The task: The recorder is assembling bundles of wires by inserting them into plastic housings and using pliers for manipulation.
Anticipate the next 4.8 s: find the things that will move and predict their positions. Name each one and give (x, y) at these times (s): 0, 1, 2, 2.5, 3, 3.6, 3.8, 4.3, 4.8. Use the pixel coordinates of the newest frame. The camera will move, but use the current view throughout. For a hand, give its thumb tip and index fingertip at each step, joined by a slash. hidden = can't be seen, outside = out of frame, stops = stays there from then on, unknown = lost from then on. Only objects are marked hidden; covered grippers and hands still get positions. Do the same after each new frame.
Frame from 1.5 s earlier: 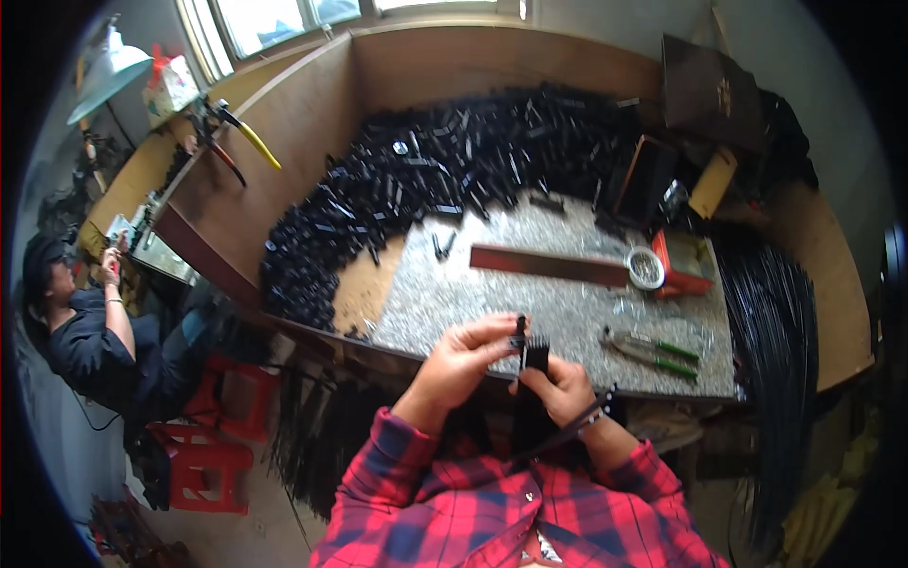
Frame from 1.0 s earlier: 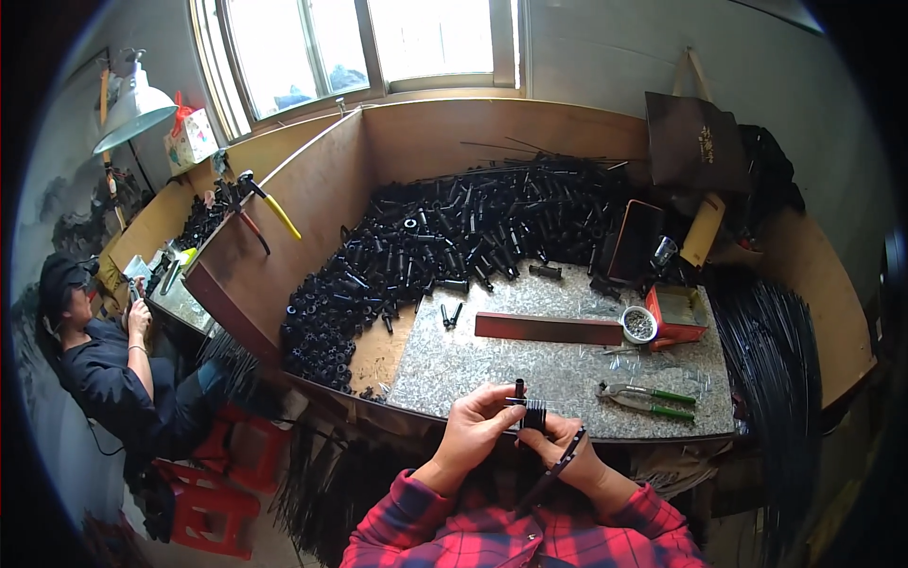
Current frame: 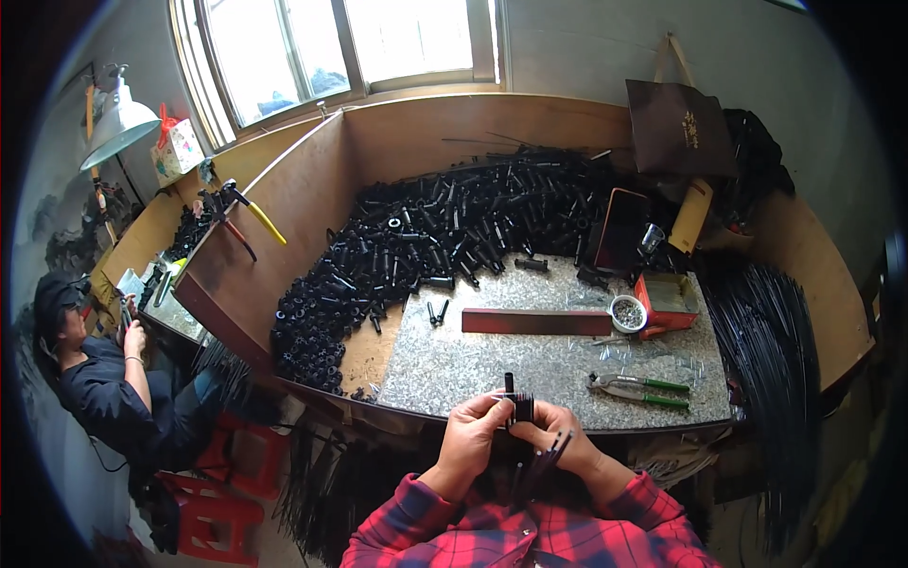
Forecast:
bundle of black wire ribs: (516, 433) (508, 424) (514, 424) (519, 430) (516, 414) stops
black plastic tubular housing: (531, 264) (531, 264) (531, 264) (531, 264) (531, 264) (520, 286) (517, 330) (516, 350) (511, 356)
left hand: (506, 402)/(515, 395) (481, 392)/(500, 385) (479, 389)/(507, 380) (494, 391)/(516, 387) (501, 384)/(528, 369) (501, 383)/(528, 369) (504, 384)/(531, 373) (508, 387)/(538, 382) (509, 392)/(541, 388)
right hand: (512, 426)/(516, 427) (503, 417)/(501, 421) (514, 414)/(506, 425) (518, 421)/(514, 418) (555, 266)/(557, 264) (524, 286)/(516, 262) (524, 326)/(510, 298) (510, 352)/(508, 318) (508, 356)/(504, 324)

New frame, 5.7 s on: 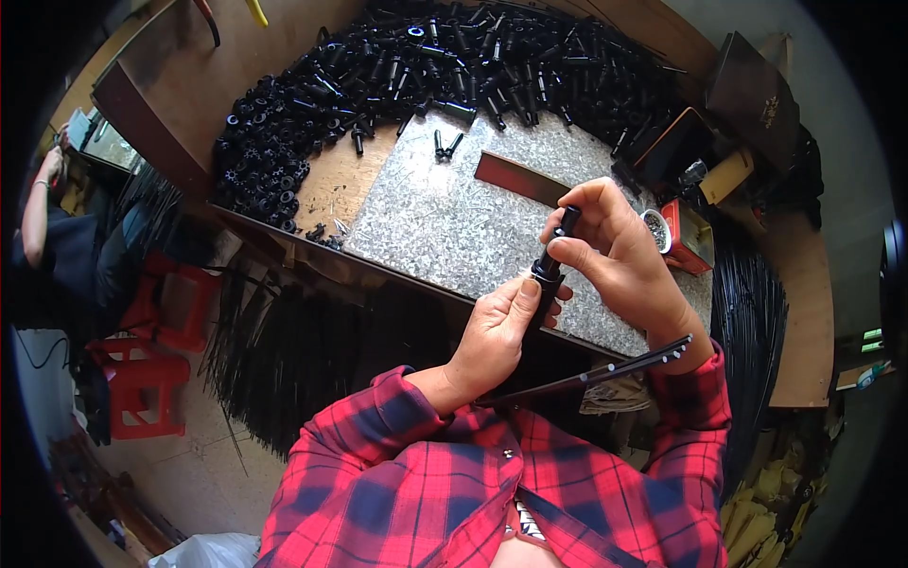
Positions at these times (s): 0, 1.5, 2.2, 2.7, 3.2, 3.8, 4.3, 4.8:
bundle of black wire ribs: (536, 319) (520, 326) (522, 326) (507, 326) (496, 336) (495, 321) (485, 319) (479, 317)
black plastic tubular housing: (556, 244) (539, 242) (546, 247) (516, 236) (488, 233) (490, 236) (473, 236) (465, 227)
left hand: (533, 281)/(564, 289) (522, 280)/(550, 272) (522, 278)/(549, 286) (498, 264)/(526, 258) (480, 267)/(497, 247) (492, 274)/(523, 257) (477, 271)/(503, 252) (463, 262)/(487, 231)
right hand: (553, 245)/(560, 206) (547, 287)/(542, 189) (540, 300)/(539, 270) (515, 290)/(530, 266) (507, 299)/(505, 314) (517, 297)/(490, 288) (503, 306)/(495, 312) (495, 303)/(494, 304)

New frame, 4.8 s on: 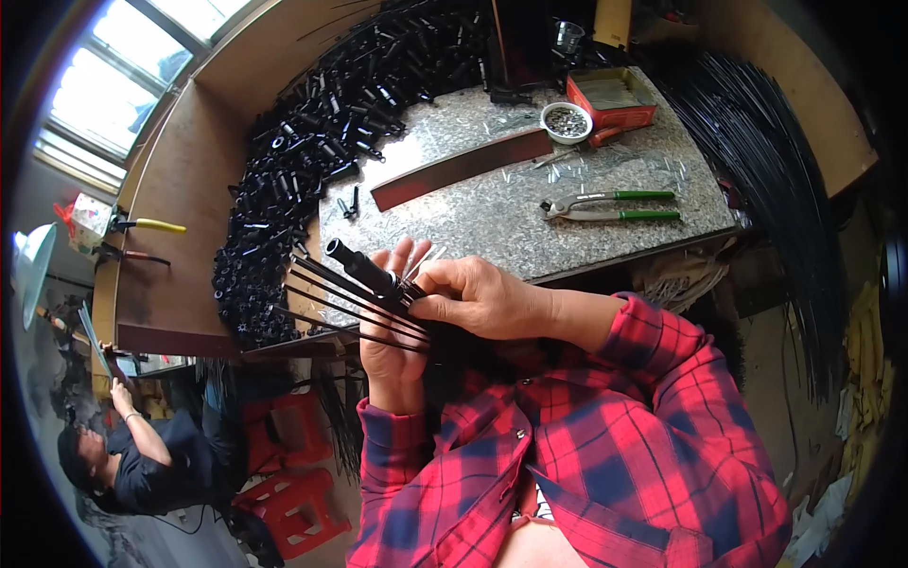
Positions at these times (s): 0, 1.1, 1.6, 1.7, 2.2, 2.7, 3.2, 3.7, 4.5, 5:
bundle of black wire ribs: (418, 322) (350, 334) (342, 339) (341, 337) (316, 331) (310, 335) (311, 347) (315, 345) (357, 354) (367, 345)
black plastic tubular housing: (363, 268) (322, 308) (323, 309) (330, 316) (304, 319) (302, 325) (295, 341) (300, 338) (352, 351) (364, 342)
green-handled pliers: (607, 207) (607, 207) (607, 207) (607, 207) (607, 207) (607, 207) (607, 207) (607, 207) (570, 188) (489, 254)
left hand: (377, 293)/(393, 253) (350, 331)/(339, 306) (350, 327)/(340, 299) (354, 339)/(347, 302) (352, 309)/(295, 303) (340, 319)/(317, 309) (346, 320)/(324, 319) (350, 320)/(336, 313) (409, 324)/(399, 315) (443, 369)/(388, 298)
right hand: (414, 307)/(422, 306) (381, 336)/(394, 329) (382, 330)/(395, 326) (385, 335)/(397, 330) (349, 324)/(370, 318) (353, 328)/(366, 327) (354, 334)/(368, 330) (456, 293)/(460, 264) (584, 208)/(603, 204) (505, 242)/(515, 231)

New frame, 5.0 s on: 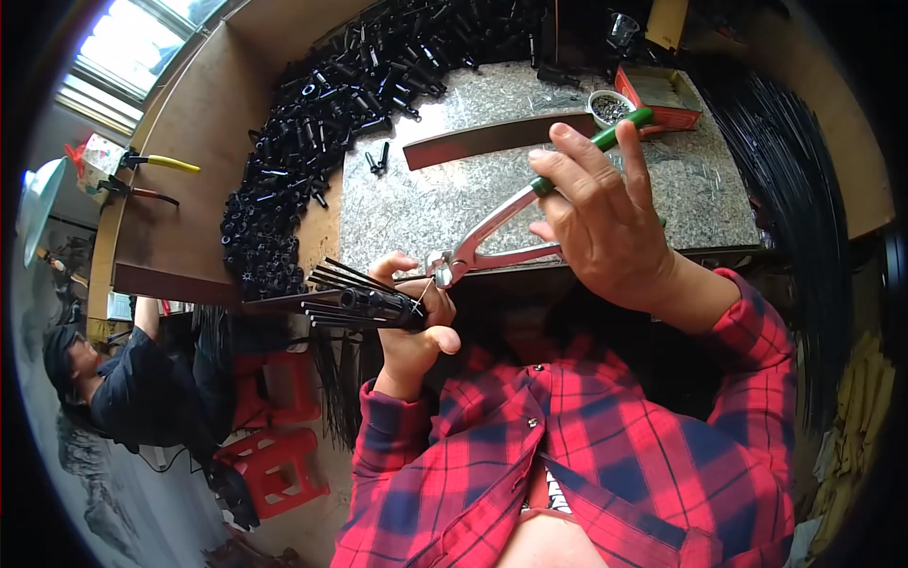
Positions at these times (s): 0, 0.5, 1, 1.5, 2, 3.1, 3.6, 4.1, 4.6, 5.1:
bundle of black wire ribs: (383, 308) (396, 304) (403, 296) (399, 285) (389, 280) (382, 292) (412, 292) (364, 283) (375, 289) (387, 281)
black plastic tubular housing: (380, 304) (400, 300) (405, 290) (402, 279) (389, 272) (386, 288) (418, 288) (366, 280) (380, 288) (391, 278)
green-handled pliers: (528, 227) (516, 290) (516, 289) (510, 275) (514, 274) (524, 286) (531, 289) (540, 236) (523, 245) (513, 257)
left hand: (463, 342)/(410, 261) (471, 331)/(436, 275) (482, 318)/(451, 284) (451, 329)/(449, 276) (471, 304)/(438, 264) (440, 342)/(427, 261) (495, 322)/(441, 283) (389, 309)/(414, 281) (452, 314)/(417, 295) (456, 300)/(424, 278)
right hand: (544, 218)/(559, 208) (547, 295)/(551, 273) (553, 313)/(563, 272) (558, 297)/(553, 260) (556, 300)/(543, 253) (573, 284)/(585, 250) (579, 289)/(592, 259) (578, 287)/(599, 251) (568, 224)/(580, 217) (575, 236)/(582, 244)

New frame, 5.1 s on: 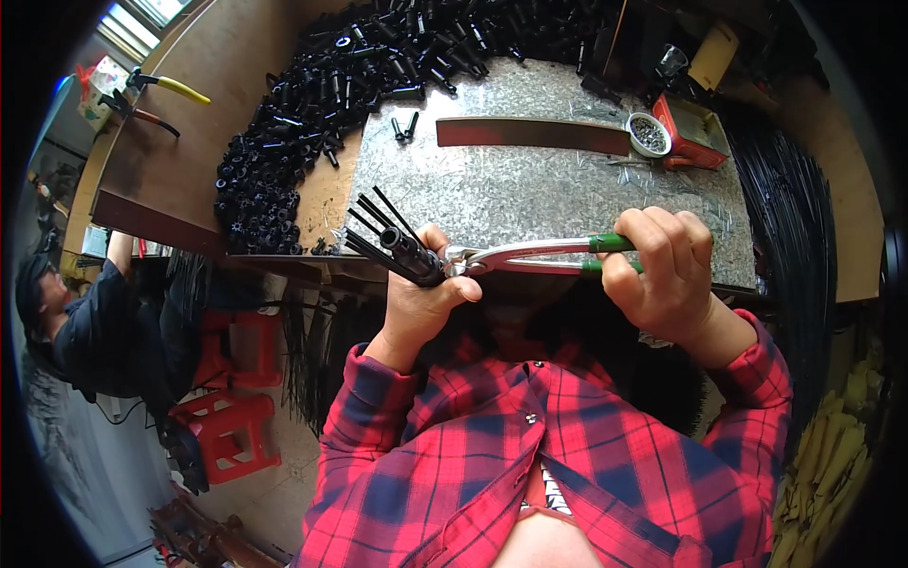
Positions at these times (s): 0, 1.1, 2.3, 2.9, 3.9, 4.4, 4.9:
bundle of black wire ribs: (404, 256) (390, 286) (439, 273) (434, 265) (403, 269) (406, 267) (441, 270)
black plastic tubular housing: (409, 253) (405, 285) (452, 275) (446, 266) (411, 270) (413, 267) (451, 271)
green-handled pliers: (550, 256) (533, 319) (552, 299) (542, 295) (621, 117) (617, 113) (564, 189)
left hand: (479, 289)/(440, 260) (474, 342)/(469, 272) (504, 347)/(505, 273) (486, 330)/(482, 251) (481, 292)/(446, 237) (484, 290)/(448, 234) (518, 306)/(474, 233)
right hand: (612, 248)/(623, 257) (576, 368)/(580, 301) (599, 346)/(585, 292) (564, 326)/(565, 304) (652, 137)/(654, 134) (645, 131)/(648, 127) (527, 242)/(528, 236)

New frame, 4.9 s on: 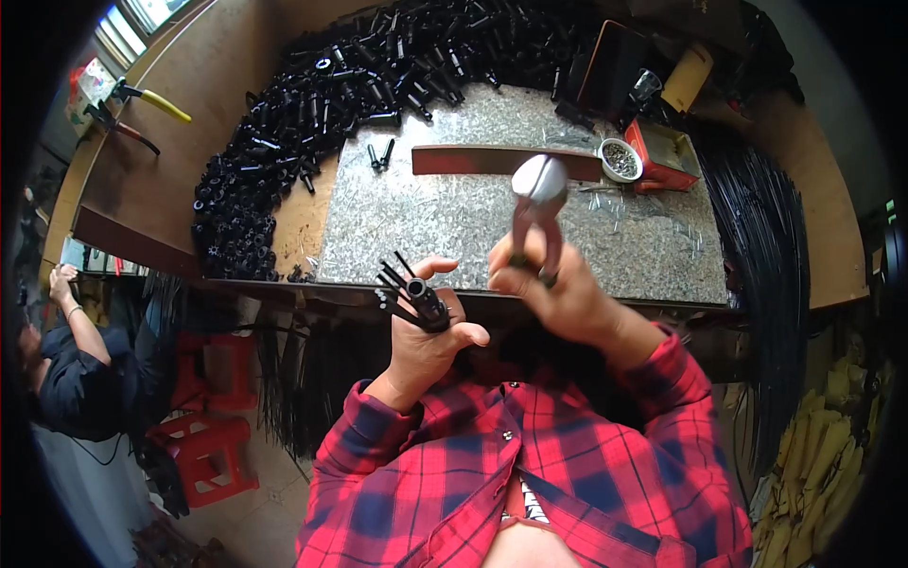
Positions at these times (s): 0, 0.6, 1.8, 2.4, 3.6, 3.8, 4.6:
bundle of black wire ribs: (416, 301) (431, 314) (354, 332) (374, 327) (359, 330) (285, 309) (572, 336)
black plastic tubular housing: (426, 301) (440, 312) (360, 329) (383, 326) (367, 333) (292, 308) hidden
green-handled pliers: (536, 220) (505, 290) (470, 336) (480, 332) (480, 338) (527, 261) (577, 250)
left hand: (492, 335)/(447, 263) (494, 354)/(461, 270) (427, 378)/(424, 300) (458, 369)/(440, 304) (425, 350)/(428, 295) (259, 330)/(341, 256) (407, 312)/(509, 325)
right hand: (499, 272)/(500, 266) (466, 328)/(470, 310) (523, 345)/(476, 303) (531, 336)/(487, 295) (539, 352)/(494, 305) (560, 300)/(545, 239) (705, 368)/(661, 318)

